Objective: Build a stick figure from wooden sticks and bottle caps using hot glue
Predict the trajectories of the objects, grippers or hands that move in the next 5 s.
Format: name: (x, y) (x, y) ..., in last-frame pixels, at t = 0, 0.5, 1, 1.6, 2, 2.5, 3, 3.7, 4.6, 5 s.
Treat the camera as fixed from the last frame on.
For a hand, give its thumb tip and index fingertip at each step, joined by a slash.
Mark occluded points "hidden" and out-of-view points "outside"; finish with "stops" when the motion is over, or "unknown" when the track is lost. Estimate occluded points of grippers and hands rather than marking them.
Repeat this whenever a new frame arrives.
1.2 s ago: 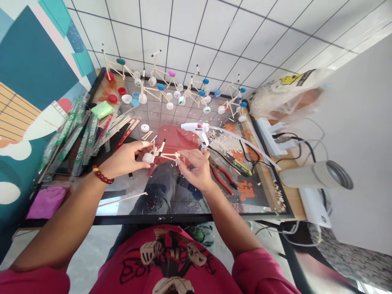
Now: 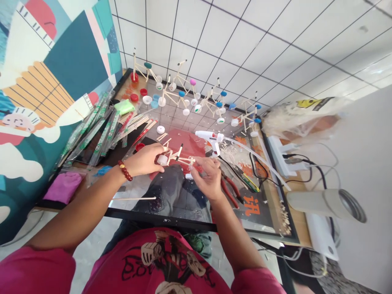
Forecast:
wooden stick frame with white bottle caps: (179, 159) (181, 159) (181, 159) (180, 159) (179, 158) (181, 158) (188, 158) (190, 158) (188, 159) (189, 162)
left hand: (164, 170)/(171, 153) (170, 169)/(175, 151) (172, 167)/(174, 149) (166, 170)/(172, 144) (168, 169)/(175, 151) (173, 173)/(177, 143) (184, 164)/(183, 145) (188, 163)/(185, 162) (187, 165)/(178, 167) (186, 166)/(178, 168)
right hand: (190, 165)/(189, 160) (193, 165)/(192, 159) (194, 164)/(192, 158) (193, 166)/(192, 159) (193, 166)/(192, 160) (192, 165)/(192, 158) (192, 163)/(191, 156) (190, 166)/(193, 151) (190, 167)/(193, 148) (197, 167)/(197, 149)

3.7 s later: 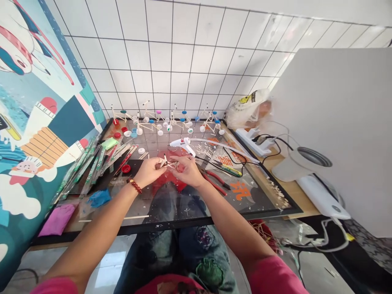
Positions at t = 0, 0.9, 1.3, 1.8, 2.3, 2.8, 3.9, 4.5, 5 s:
left hand: (167, 167)/(165, 168) (165, 169)/(158, 172) (164, 169)/(158, 173) (165, 170)/(160, 174) (162, 169)/(158, 173) (160, 167)/(161, 167) (161, 166)/(159, 163) stops
right hand: (170, 171)/(169, 157) (169, 170)/(168, 155) (174, 168)/(170, 154) (173, 170)/(172, 170) (177, 166)/(176, 167) (180, 162)/(175, 163) (178, 162)/(175, 163) (179, 163)/(176, 164) (174, 164)/(174, 163)

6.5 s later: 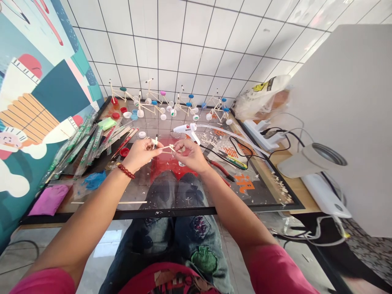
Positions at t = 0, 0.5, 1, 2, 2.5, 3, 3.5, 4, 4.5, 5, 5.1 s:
left hand: (164, 152)/(163, 149) (167, 149)/(163, 146) (150, 164)/(154, 142) (157, 160)/(157, 144) (147, 155)/(150, 132) (147, 162)/(151, 139) (153, 167)/(157, 149) (157, 164)/(159, 145) (158, 165)/(160, 145) (156, 165)/(159, 144) (157, 163)/(158, 140)
right hand: (174, 153)/(176, 152) (173, 151)/(172, 144) stops

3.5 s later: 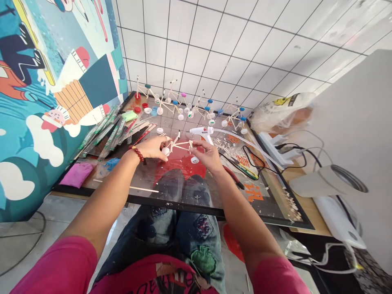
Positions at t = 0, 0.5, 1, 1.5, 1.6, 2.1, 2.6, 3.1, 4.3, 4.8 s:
wooden stick frame with white bottle caps: (181, 146) (182, 146) (182, 146) (183, 145) (182, 146) (182, 146) (183, 148) (179, 149) (168, 153) (174, 164)
left hand: (167, 161)/(173, 145) (172, 158)/(175, 141) (172, 160)/(176, 142) (171, 160)/(176, 140) (172, 158)/(176, 136) (184, 148)/(181, 144) (183, 149)/(179, 149) (174, 150)/(173, 130) (185, 156)/(178, 159) (181, 161)/(176, 163)
right hand: (190, 149)/(190, 144) (191, 149)/(191, 143) (192, 149)/(192, 143) (191, 149)/(192, 143) (190, 149)/(191, 143) (188, 151)/(188, 146) (187, 151)/(189, 147) (189, 151)/(192, 145) (179, 164)/(183, 149) (176, 150)/(177, 136)

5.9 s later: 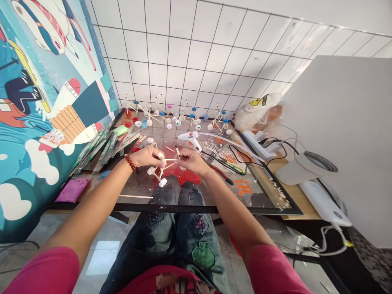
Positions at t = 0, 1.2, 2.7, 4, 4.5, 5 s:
left hand: (166, 168)/(163, 166) (168, 162)/(170, 160) (166, 166)/(168, 161) (170, 166)/(169, 164) (170, 165)/(167, 167) (170, 166)/(167, 168)

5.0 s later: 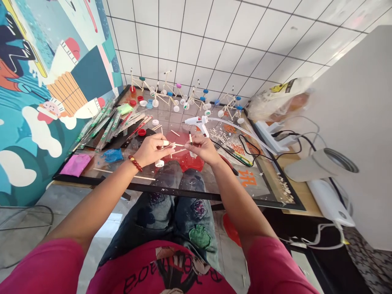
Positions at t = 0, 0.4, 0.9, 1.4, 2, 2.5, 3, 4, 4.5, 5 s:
left hand: (175, 150)/(171, 152) (174, 148)/(170, 151) (174, 149)/(171, 150) (173, 149)/(169, 148) (171, 148)/(168, 146) (167, 149)/(166, 142) (168, 152)/(164, 152) (168, 151)/(162, 152) (168, 150)/(167, 149) (167, 150)/(167, 149)
right hand: (182, 146)/(187, 150) (187, 151)/(186, 142) (193, 145)/(191, 141) (185, 145)/(185, 147) (187, 156)/(185, 135) (183, 159)/(179, 141) (182, 159)/(179, 141) (182, 158)/(180, 141) (181, 159)/(179, 141) (200, 134)/(200, 129)

